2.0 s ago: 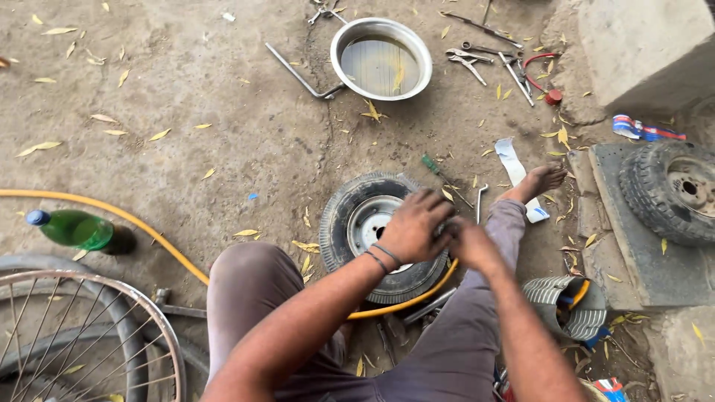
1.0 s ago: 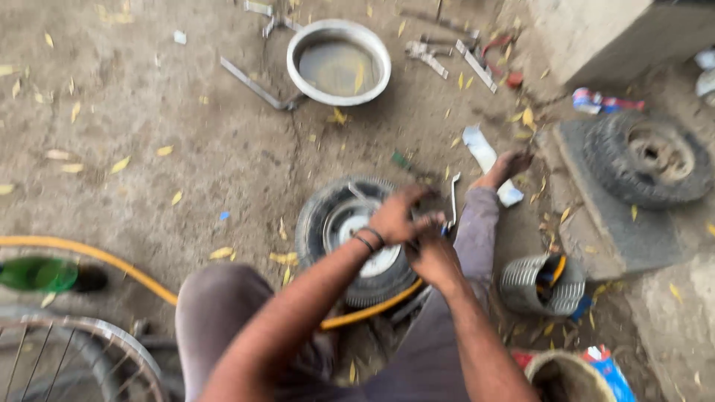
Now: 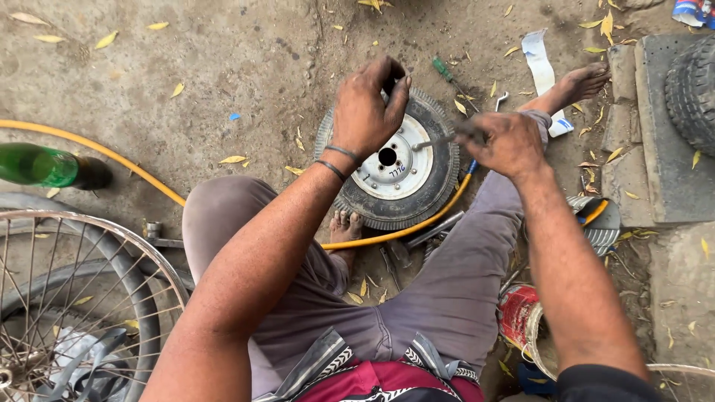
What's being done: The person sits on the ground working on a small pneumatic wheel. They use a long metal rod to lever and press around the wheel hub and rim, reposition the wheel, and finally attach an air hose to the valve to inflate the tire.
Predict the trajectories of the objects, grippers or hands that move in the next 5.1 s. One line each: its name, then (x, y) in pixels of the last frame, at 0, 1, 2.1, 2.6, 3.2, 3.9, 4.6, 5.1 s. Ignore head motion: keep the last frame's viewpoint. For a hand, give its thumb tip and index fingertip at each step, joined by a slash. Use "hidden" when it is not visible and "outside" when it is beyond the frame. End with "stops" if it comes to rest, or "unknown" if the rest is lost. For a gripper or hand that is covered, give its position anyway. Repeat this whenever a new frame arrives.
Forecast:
metal T-handle socket wrench: (458, 136) (468, 118) (452, 97) (481, 100) (431, 71) (431, 79) (413, 94) (478, 121)
left hand: (406, 82)/(396, 76) (459, 92)/(433, 92) (384, 62)/(370, 49) (402, 78)/(388, 67) (446, 68)/(424, 63) (432, 44)/(423, 46) (373, 97)/(364, 75) (369, 49)/(353, 23)
right hand: (455, 141)/(476, 134) (481, 129)/(511, 140) (454, 105)/(474, 98) (476, 105)/(491, 100) (447, 104)/(441, 84) (444, 118)/(449, 124) (416, 108)/(426, 94) (468, 106)/(485, 108)

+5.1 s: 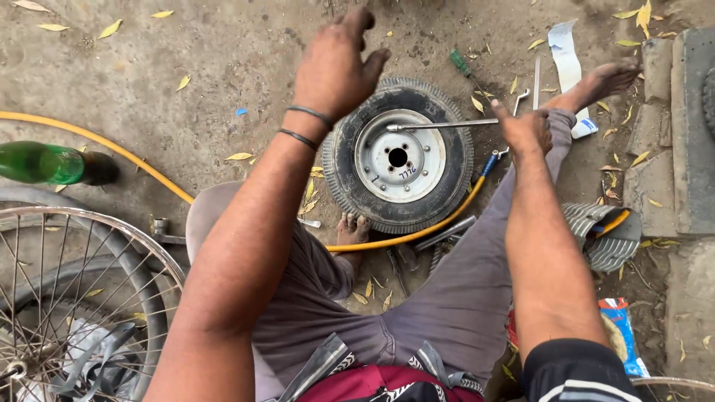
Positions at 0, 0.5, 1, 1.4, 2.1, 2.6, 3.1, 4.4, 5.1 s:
metal T-handle socket wrench: (497, 122) (412, 90) (424, 89) (414, 97) (481, 162) (457, 142) (404, 117) (411, 154) (397, 139)
left hand: (384, 50)/(367, 21) (421, 86)/(408, 59) (420, 60)/(388, 73) (415, 74)/(379, 84) (371, 43)/(359, 45) (393, 49)/(373, 51) (413, 93)/(389, 94) unknown
right hand: (487, 105)/(505, 107) (413, 94)/(410, 78) (444, 100)/(483, 102) (427, 117)/(453, 99) (490, 155)/(489, 160) (466, 147)/(469, 144) (405, 125)/(423, 116) (406, 158)/(421, 156) (392, 153)/(400, 142)

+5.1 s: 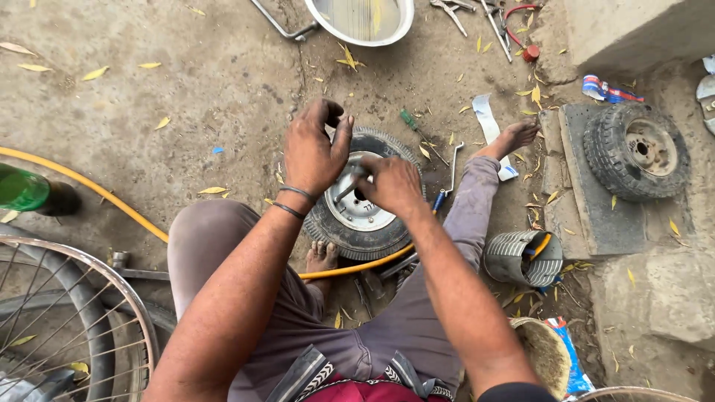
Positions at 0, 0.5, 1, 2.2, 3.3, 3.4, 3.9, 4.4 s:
metal T-handle socket wrench: (360, 173) (368, 176) (366, 180) (211, 168) (226, 168) stops
left hand: (349, 118)/(338, 116) (385, 164)/(365, 168) (385, 177)/(361, 174) (286, 133)/(266, 113) (319, 231)/(318, 221) (319, 234)/(318, 225) (321, 237)/(320, 227) (328, 237)/(324, 229)
right hand: (356, 184)/(363, 174) (377, 185)/(396, 176) (376, 175)/(411, 180) (493, 288)/(505, 306) (417, 257)/(427, 245) (409, 263)/(418, 251) (384, 359)/(393, 360) (384, 306)/(389, 300)

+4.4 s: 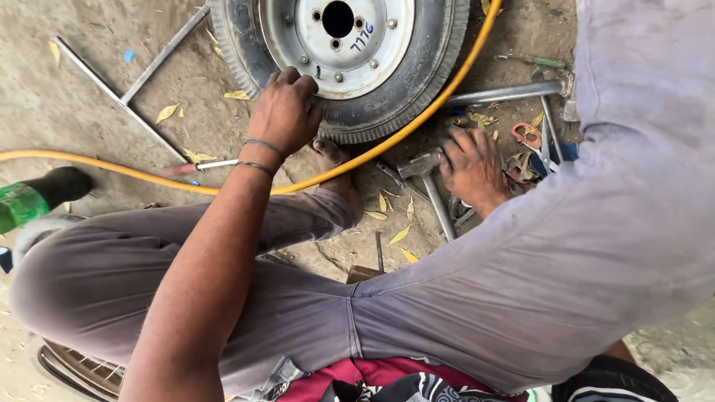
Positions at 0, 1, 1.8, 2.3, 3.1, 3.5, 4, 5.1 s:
small metal valve tool: hidden hidden (480, 93) (538, 70) outside (373, 50) (363, 50) (363, 41)
left hand: (319, 107)/(309, 96) (317, 96)/(308, 91) (357, 74)/(345, 45) (327, 67)/(320, 52) (339, 65)/(335, 46) (337, 63)/(340, 49) (339, 64)/(334, 48) (343, 67)/(342, 57)
right hand: (443, 158)/(450, 146) (445, 90)/(453, 65) (472, 99)/(473, 96) (456, 75)/(465, 57) outside (357, 43)/(372, 35) (356, 55)/(367, 46) (352, 49)/(354, 41)

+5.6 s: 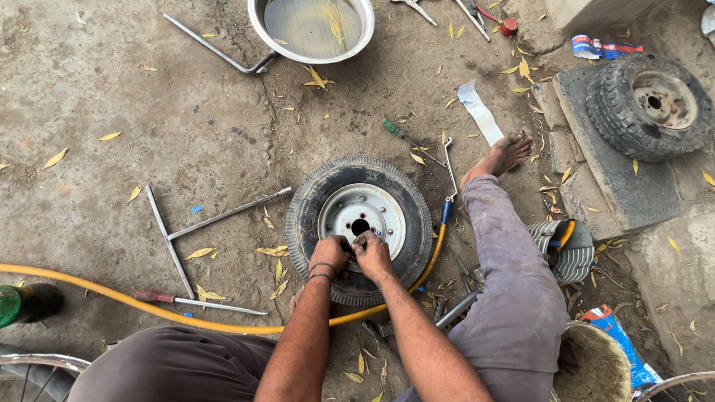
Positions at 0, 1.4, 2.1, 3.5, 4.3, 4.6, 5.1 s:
yellow air hose with blue nozzle: (349, 318) (349, 318) (349, 318) (349, 318) (349, 318) (349, 318) (360, 309)
small metal valve tool: (355, 247) (355, 247) (353, 247) (354, 244) (387, 220) hidden hidden
right hand: (355, 245)/(358, 242) (355, 238)/(367, 239) (352, 243)/(366, 245) (354, 243)/(362, 239) (386, 225)/(393, 220) (435, 262)/(445, 261) (427, 248)/(437, 263)

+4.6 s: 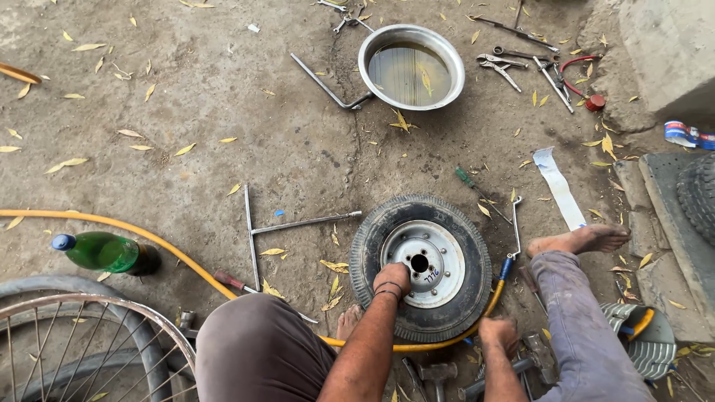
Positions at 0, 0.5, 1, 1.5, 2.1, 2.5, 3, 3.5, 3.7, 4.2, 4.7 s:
yellow air hose with blue nozzle: (404, 347) (407, 342) (436, 343) (449, 366) (434, 384) (410, 395) outside (395, 389) (393, 395) (305, 322) (306, 325)
left hand: (404, 283)/(409, 278) (404, 283)/(410, 277) (405, 284)/(411, 277) (403, 288)/(411, 279) (402, 288)/(410, 278) (407, 266)/(408, 271) (406, 267)/(406, 272) (406, 277)/(409, 276) (406, 275)/(409, 275) (406, 271)/(419, 268) (411, 270)/(420, 269)
right hand: (487, 318)/(498, 320) (481, 302)/(488, 320) (554, 237)/(551, 237) (625, 230)/(604, 226) (588, 256)/(583, 237) (475, 246)/(448, 255) (425, 278)/(424, 292) (412, 290)/(420, 300) (414, 298)/(422, 305) (414, 299)/(418, 303) (418, 302)/(419, 300)

